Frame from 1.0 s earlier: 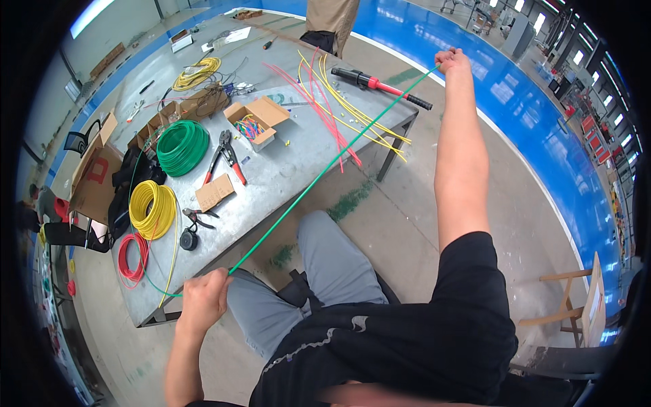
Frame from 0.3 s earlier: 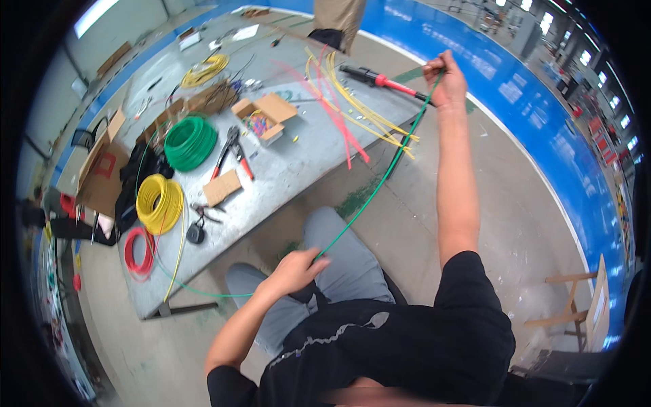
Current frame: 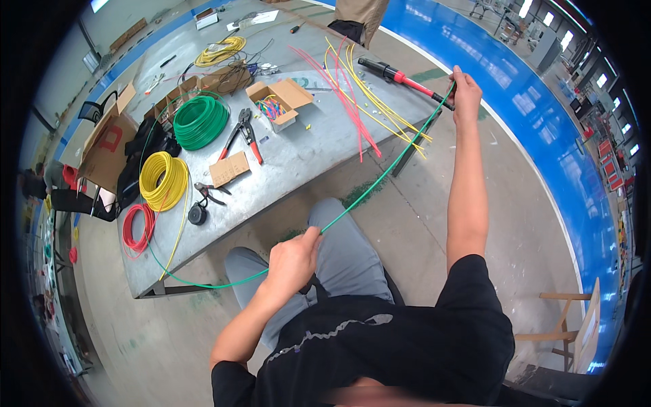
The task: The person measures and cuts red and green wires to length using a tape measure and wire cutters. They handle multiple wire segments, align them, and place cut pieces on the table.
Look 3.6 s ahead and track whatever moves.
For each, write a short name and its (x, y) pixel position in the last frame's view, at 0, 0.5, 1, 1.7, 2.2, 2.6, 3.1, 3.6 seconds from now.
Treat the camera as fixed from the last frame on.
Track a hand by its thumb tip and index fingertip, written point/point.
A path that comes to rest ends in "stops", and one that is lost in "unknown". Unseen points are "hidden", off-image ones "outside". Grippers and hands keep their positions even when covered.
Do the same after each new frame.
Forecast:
long green wire: (338, 218) (333, 232) (326, 218) (284, 244) (258, 240) (254, 238) (239, 210) (245, 207)
left hand: (322, 242)/(317, 239) (321, 247)/(318, 246) (319, 232)/(314, 228) (190, 245)/(185, 244) (151, 214)/(147, 205) (181, 205)/(186, 199) (214, 198)/(229, 194) (211, 194)/(230, 196)
right hand: (457, 68)/(449, 78) (457, 106)/(449, 107) (375, 160)/(360, 171) (438, 161)/(428, 171) (450, 201)/(442, 208) (419, 238)/(422, 245) (241, 219)/(248, 217) (253, 211)/(265, 215)

